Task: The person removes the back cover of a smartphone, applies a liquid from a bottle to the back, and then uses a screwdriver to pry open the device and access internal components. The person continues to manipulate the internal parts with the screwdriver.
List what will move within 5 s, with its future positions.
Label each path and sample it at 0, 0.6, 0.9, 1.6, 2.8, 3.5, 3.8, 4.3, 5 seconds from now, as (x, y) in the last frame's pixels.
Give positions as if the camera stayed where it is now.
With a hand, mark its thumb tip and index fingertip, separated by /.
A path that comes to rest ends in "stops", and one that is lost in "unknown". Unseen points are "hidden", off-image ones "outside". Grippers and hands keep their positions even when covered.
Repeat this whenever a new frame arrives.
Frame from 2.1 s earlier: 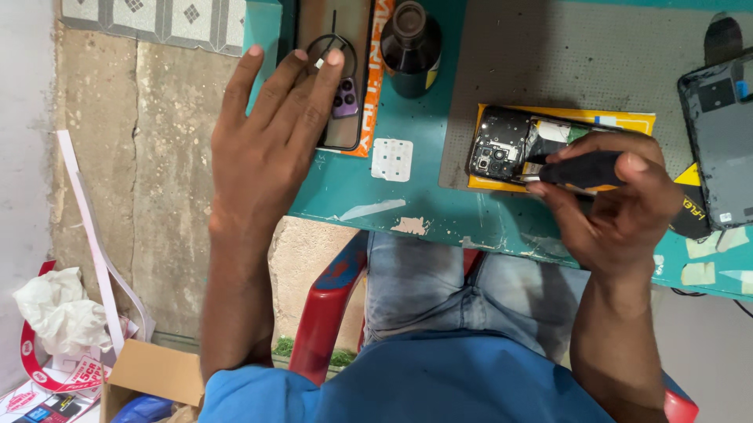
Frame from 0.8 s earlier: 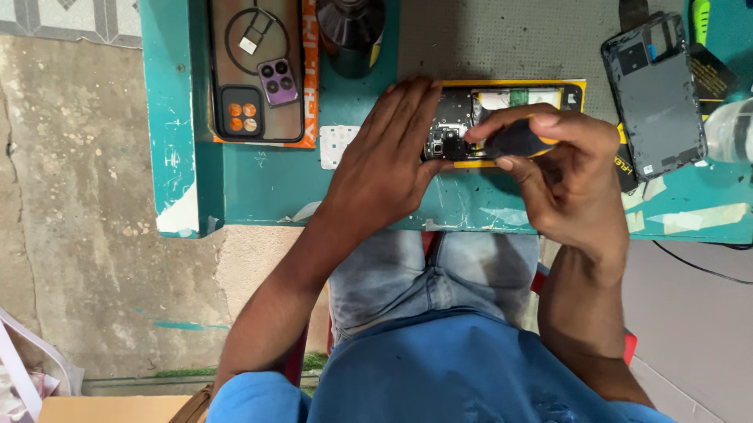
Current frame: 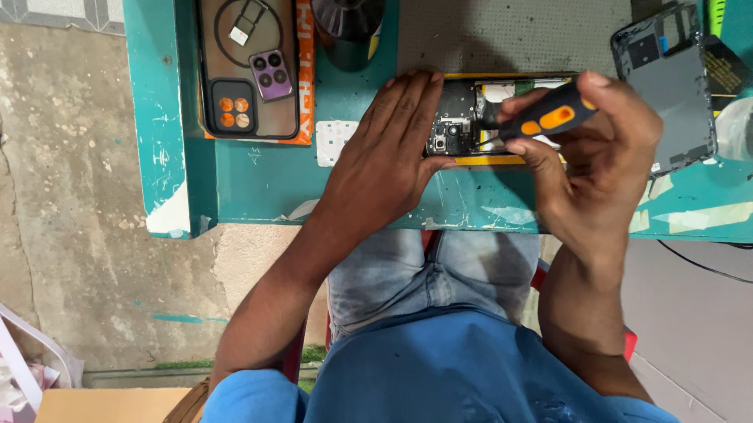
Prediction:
black and orange screwdriver: (544, 116) (531, 128) (546, 133) (548, 133) (553, 119) (552, 114) (551, 115) (553, 126) (632, 107)
opened smartphone with exposed internals: (502, 118) (507, 118) (506, 121) (516, 128) (515, 122) (514, 122) (512, 125) (510, 121) (517, 125)
left hand: (457, 169)/(433, 77) (456, 170)/(433, 78) (458, 170)/(433, 81) (460, 177)/(438, 84) (462, 172)/(439, 80) (461, 171)/(438, 83) (458, 174)/(435, 86) (471, 171)/(470, 142) (477, 161)/(463, 159)
right hand: (509, 138)/(588, 93) (492, 174)/(556, 113) (500, 164)/(576, 112) (505, 173)/(568, 123) (505, 152)/(595, 84) (512, 150)/(597, 80) (506, 148)/(600, 85) (501, 162)/(604, 99) (550, 131)/(726, 95)

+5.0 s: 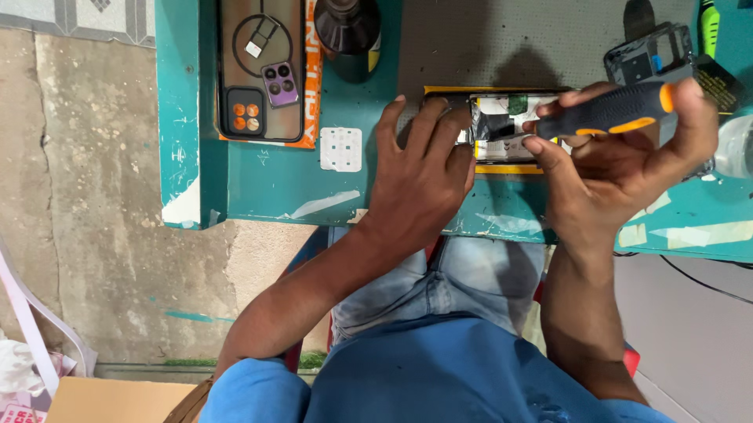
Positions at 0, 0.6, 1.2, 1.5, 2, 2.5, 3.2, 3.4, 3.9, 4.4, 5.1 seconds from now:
black and orange screwdriver: (598, 114) (553, 82) (531, 89) (529, 79) (523, 89) (525, 91) (518, 100) (515, 95) (517, 84) (531, 76) (539, 80)
left hand: (465, 162)/(453, 159) (463, 153)/(453, 154) (428, 138)/(424, 117) (435, 141)/(423, 120) (456, 177)/(428, 137) stops
right hand: (531, 136)/(668, 102) (501, 112)/(606, 60) (494, 119)/(575, 65) (490, 112)/(568, 54) (483, 127)/(557, 67) (495, 120)/(556, 70) (517, 108)/(543, 73) (503, 118)/(536, 79) (496, 119)/(537, 66) (498, 124)/(568, 49) (500, 122)/(579, 51)

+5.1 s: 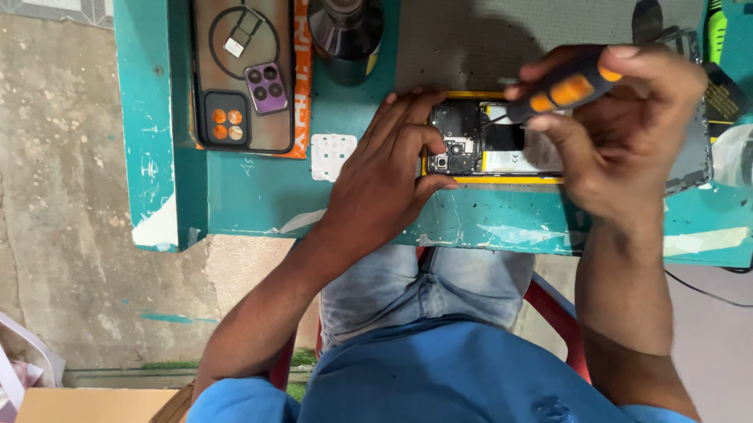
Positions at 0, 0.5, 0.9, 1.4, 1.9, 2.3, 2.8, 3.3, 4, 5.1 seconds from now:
black and orange screwdriver: (560, 89) (530, 91) (543, 79) (558, 99) (548, 83) (548, 78) (599, 70) (575, 70) (549, 81) (533, 78)
right hand: (510, 132)/(613, 62) (484, 138)/(581, 81) (492, 129)/(593, 60) (507, 140)/(591, 69) (503, 127)/(594, 61) (491, 133)/(594, 48) (529, 105)/(666, 50) (505, 96)/(632, 52) (493, 107)/(603, 54) (510, 104)/(572, 46)

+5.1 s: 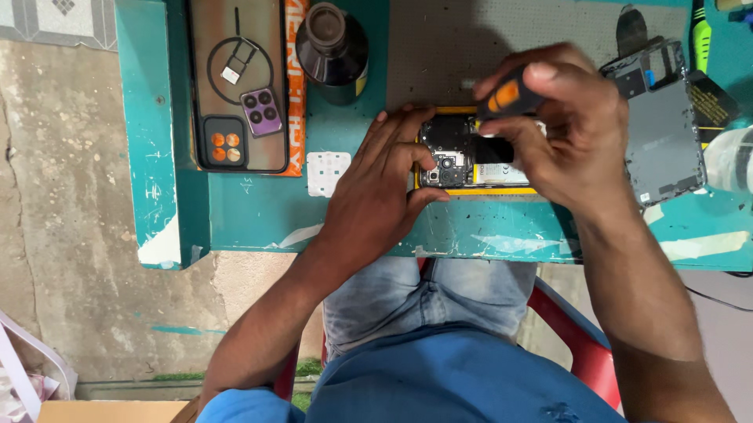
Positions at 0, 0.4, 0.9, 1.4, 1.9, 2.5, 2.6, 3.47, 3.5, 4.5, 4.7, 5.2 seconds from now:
black and orange screwdriver: (509, 95) (524, 84) (536, 89) (545, 77) (551, 77) (549, 76) (551, 76) (545, 78) (543, 78) (557, 89) (553, 93) (574, 95)
left hand: (449, 199)/(421, 163) (446, 200)/(419, 166) (443, 177)/(415, 148) (425, 79)/(428, 72) (412, 90)/(424, 65) (418, 84)/(429, 61) (427, 92)/(436, 71) (418, 17)/(415, 4) (416, 15)/(413, 5) outside outside outside
right hand: (493, 119)/(538, 67) (497, 111)/(562, 49) (496, 135)/(569, 67) (502, 115)/(583, 71) (509, 112)/(598, 69) (504, 112)/(596, 64) (503, 113)/(598, 61) (501, 118)/(590, 64) (502, 119)/(590, 64) (512, 135)/(596, 80) (510, 131)/(585, 90) (541, 124)/(596, 106)

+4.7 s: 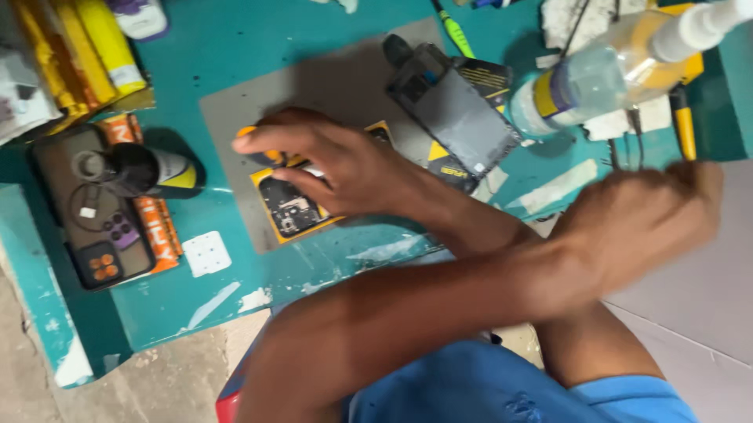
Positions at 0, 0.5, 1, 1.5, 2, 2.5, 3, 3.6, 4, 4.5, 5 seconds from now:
black and orange screwdriver: (265, 149) (269, 147) (271, 147) (260, 174) (291, 146) (288, 147) (290, 141) (289, 142) (294, 146) (283, 144) (297, 144)
left hand: (669, 187)/(671, 174) (624, 135)/(616, 131) (652, 138)/(645, 121) (450, 316)/(446, 311) (314, 243)/(254, 196) stops
right hand: (276, 179)/(256, 145) (286, 168)/(254, 153) (287, 176)/(259, 157) (274, 193)/(234, 162) (310, 187)/(278, 127) (303, 178)/(271, 126) (307, 178)/(271, 123) (307, 177)/(264, 120) (309, 191)/(280, 125) (303, 176)/(261, 119) (309, 184)/(277, 124)

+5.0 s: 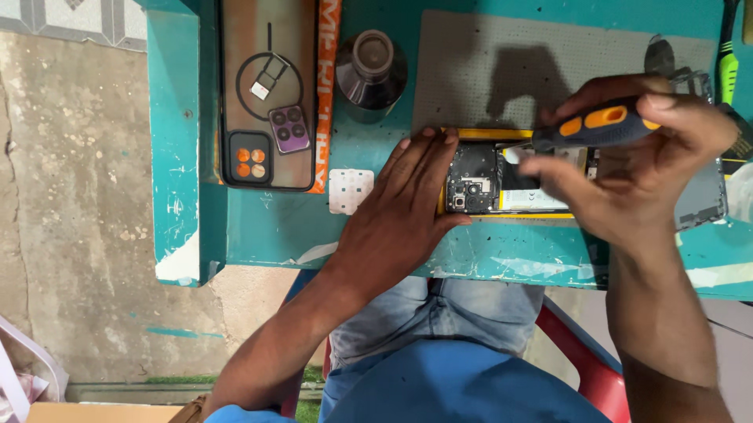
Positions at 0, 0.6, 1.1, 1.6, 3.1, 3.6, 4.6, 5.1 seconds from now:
black and orange screwdriver: (591, 127) (592, 137) (550, 168) (542, 182) (540, 171) (545, 161) (540, 162) (549, 162)
right hand: (530, 165)/(630, 104) (528, 162)/(660, 115) (498, 185)/(586, 137) (490, 189)/(563, 158) (510, 189)/(571, 151) (501, 192)/(585, 141) (497, 192)/(570, 140) (496, 199)/(572, 142)

